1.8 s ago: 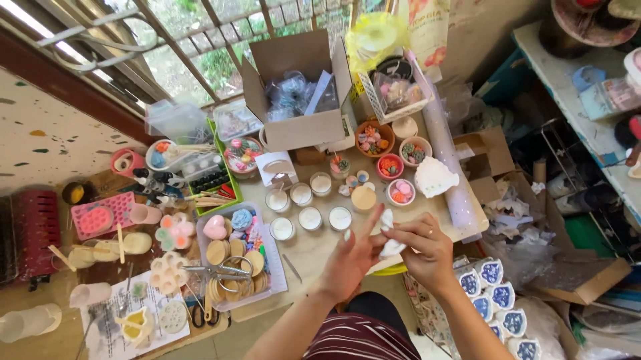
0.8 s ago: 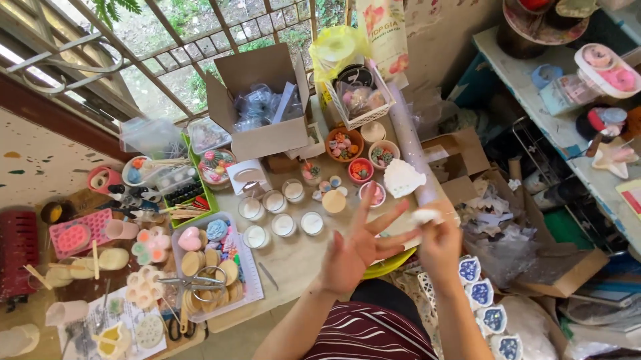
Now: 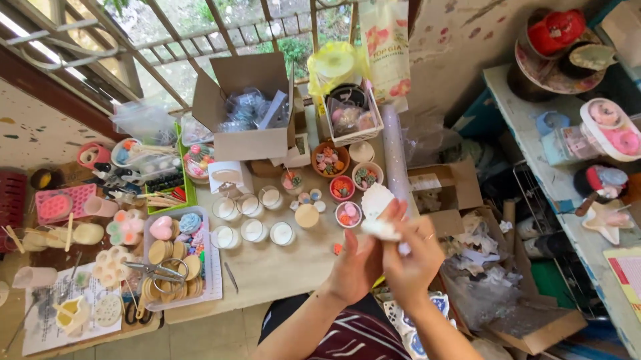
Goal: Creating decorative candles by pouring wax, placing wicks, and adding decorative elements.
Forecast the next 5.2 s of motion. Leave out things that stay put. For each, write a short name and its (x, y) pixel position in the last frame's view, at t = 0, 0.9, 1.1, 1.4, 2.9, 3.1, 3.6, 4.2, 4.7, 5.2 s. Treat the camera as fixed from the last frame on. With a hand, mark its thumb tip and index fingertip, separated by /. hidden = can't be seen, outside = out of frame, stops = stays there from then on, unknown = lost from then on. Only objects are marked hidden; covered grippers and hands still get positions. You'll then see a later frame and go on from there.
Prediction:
crumpled white tissue: (382, 230) (496, 222) (450, 226) (446, 241) hidden hidden hidden hidden hidden hidden
small plastic cup of blue wax: (35, 277) (35, 277) (35, 277) (35, 277) (35, 277) (35, 277) (35, 277) (35, 277) (26, 280) (4, 282)
left hand: (341, 230)/(396, 202) (385, 212)/(445, 191) (408, 215)/(449, 199) (445, 239)/(456, 241) (269, 294)/(298, 280) (219, 338)/(241, 313) outside outside outside outside
right hand: (388, 229)/(392, 223) (501, 218)/(507, 209) (451, 246)/(452, 224) (452, 245)/(455, 231) (288, 336)/(271, 317) (305, 297)/(294, 285) (266, 303)/(254, 304) (27, 311)/(29, 301) outside outside

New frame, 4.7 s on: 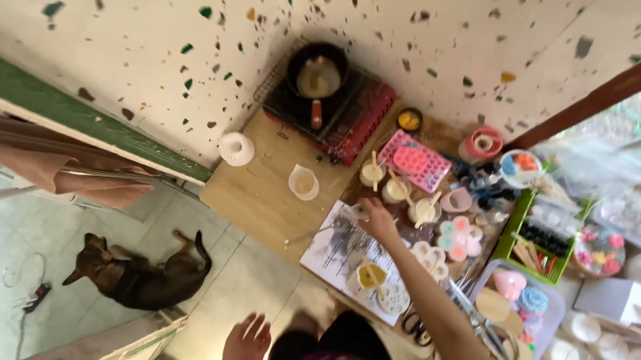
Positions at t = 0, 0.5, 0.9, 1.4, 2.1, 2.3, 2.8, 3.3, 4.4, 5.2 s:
small plastic cup of blue wax: (359, 211) (361, 211) (361, 217) (361, 214) (366, 213) (362, 210) (374, 207) stops
left hand: (241, 322)/(253, 316) (260, 234)/(267, 232) (259, 206)/(266, 206) (257, 202)/(264, 203) (252, 207)/(258, 206) (249, 207)/(255, 207) (254, 207)/(260, 206) (274, 213)/(279, 213) (326, 330)/(322, 312) (322, 330)/(312, 342)
right hand: (360, 223)/(360, 202) (358, 217)/(364, 196) (354, 220)/(365, 203) (354, 216)/(367, 203) (357, 213)/(373, 200) (356, 213)/(370, 198) (361, 241)/(377, 227) outside outside outside

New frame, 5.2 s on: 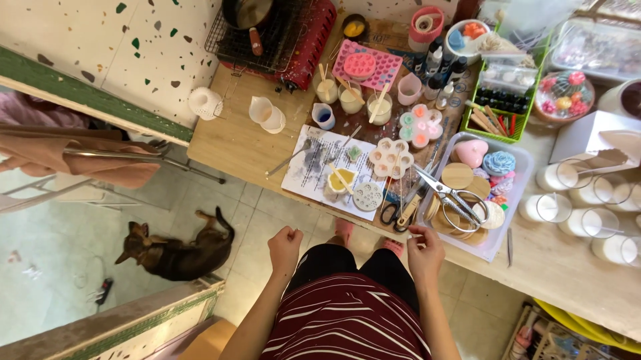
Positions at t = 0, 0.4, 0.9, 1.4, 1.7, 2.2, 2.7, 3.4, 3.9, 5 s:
glass jar candle with white wax and long wick: (616, 248) (616, 248) (616, 248) (616, 248) (616, 248) (616, 248) (616, 248) (634, 263) outside (568, 253)
left hand: (300, 230)/(295, 243) (302, 197)/(296, 204) (412, 180)/(410, 158) (597, 289)/(594, 255) (572, 283)/(575, 261) (556, 256)/(531, 215) (599, 228)/(584, 204) (539, 236)/(542, 228) (555, 232)/(559, 226) (623, 240)/outside
right hand: (412, 239)/(410, 229) (434, 257)/(436, 245) (483, 347)/(494, 341) outside outside outside outside outside outside outside

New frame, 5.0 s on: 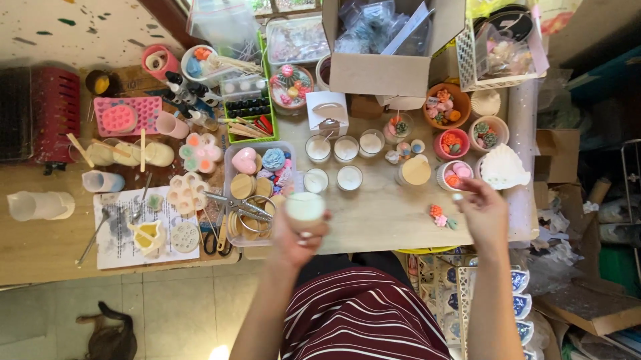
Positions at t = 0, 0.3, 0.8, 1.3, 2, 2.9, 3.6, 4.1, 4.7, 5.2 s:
crumpled white tissue: hidden hidden hidden hidden (476, 149) (535, 178) (547, 177) (581, 181) (581, 219) (589, 230)
glass jar candle with white wax and long wick: (304, 211) (227, 219) (306, 196) (355, 206) (432, 177) (497, 205) (489, 177) (512, 179) (543, 188) (554, 183)
left hand: (289, 198)/(317, 200) (211, 213)/(238, 206) (289, 182)/(318, 180) (340, 198)/(371, 195) (401, 160)/(447, 156) (472, 167)/(512, 178) (461, 158)/(506, 167) (485, 156)/(508, 175) (529, 160)/(533, 181) (557, 171)/(520, 169)
right hand: (454, 199)/(460, 179) (443, 212)/(440, 201) (495, 150)/(497, 146) (389, 148)/(396, 153) (487, 155)/(494, 141) (543, 179)/(561, 163) (553, 188)/(553, 174) (583, 192)/(589, 188) (578, 223)/(566, 188) (571, 226)/(574, 208)

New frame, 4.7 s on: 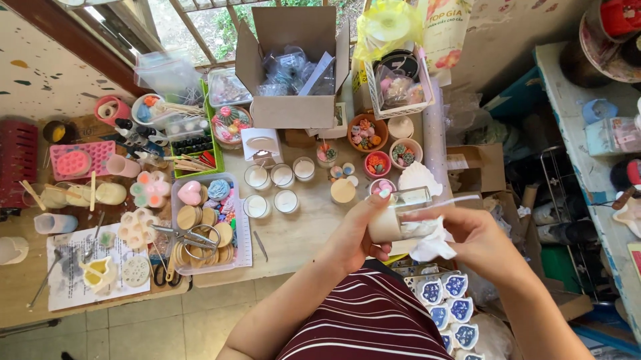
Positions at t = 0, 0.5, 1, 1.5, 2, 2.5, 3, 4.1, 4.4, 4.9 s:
crumpled white tissue: (431, 241) (432, 250) (436, 259) (440, 254) (438, 238) (450, 232) (446, 233) (444, 242) (445, 244) (434, 241)
glass jar candle with white wax and long wick: (399, 216) (404, 211) (406, 219) (412, 214) (409, 203) (415, 201) (414, 198) (408, 204) (405, 205) (407, 209)
left hand: (379, 194)/(395, 211) (395, 202)/(384, 201) (380, 193)/(387, 180) (407, 249)/(408, 185) (399, 199)/(405, 198) (405, 235)/(412, 172) (407, 227)/(405, 172) (398, 232)/(384, 149) (395, 225)/(407, 188) (387, 220)/(417, 200)
right hand: (429, 245)/(418, 215) (420, 248)/(419, 232) (420, 253)/(427, 240) (419, 243)/(431, 236) (426, 232)/(428, 222) (439, 225)/(437, 218) (432, 226)/(428, 220) (430, 234)/(432, 225) (425, 233)/(430, 226) (419, 239)/(425, 231)

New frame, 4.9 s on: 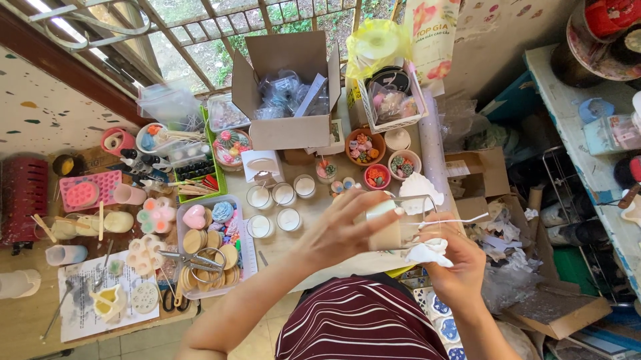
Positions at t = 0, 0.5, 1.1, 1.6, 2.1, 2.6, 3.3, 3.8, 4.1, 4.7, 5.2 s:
crumpled white tissue: (429, 253) (431, 253) (512, 215) (439, 208) (394, 210) (408, 234) (363, 253) (408, 230) (399, 217) (382, 253) (494, 266)
glass jar candle with white wax and long wick: (399, 223) (396, 223) (391, 214) (395, 202) (363, 209) (364, 219) (361, 211) (361, 216) (358, 215) (379, 206) (331, 201)
left hand: (381, 235)/(404, 215) (388, 258)/(394, 196) (388, 247)/(381, 192) (357, 196)/(394, 194) (335, 196)/(388, 189) (354, 240)/(380, 187) (370, 221)/(352, 184) (361, 237)/(359, 182) (345, 245)/(367, 182) (373, 249)/(389, 193) (331, 223)/(344, 175)
right hand: (414, 252)/(419, 244) (415, 249)/(416, 243) (510, 213)/(514, 209) (437, 206)/(447, 197) (406, 222)/(399, 209) (405, 250)/(412, 223) (375, 257)/(364, 256) (398, 231)/(408, 218) (385, 226)/(380, 205) (369, 217)/(354, 221) (505, 243)/(487, 242)

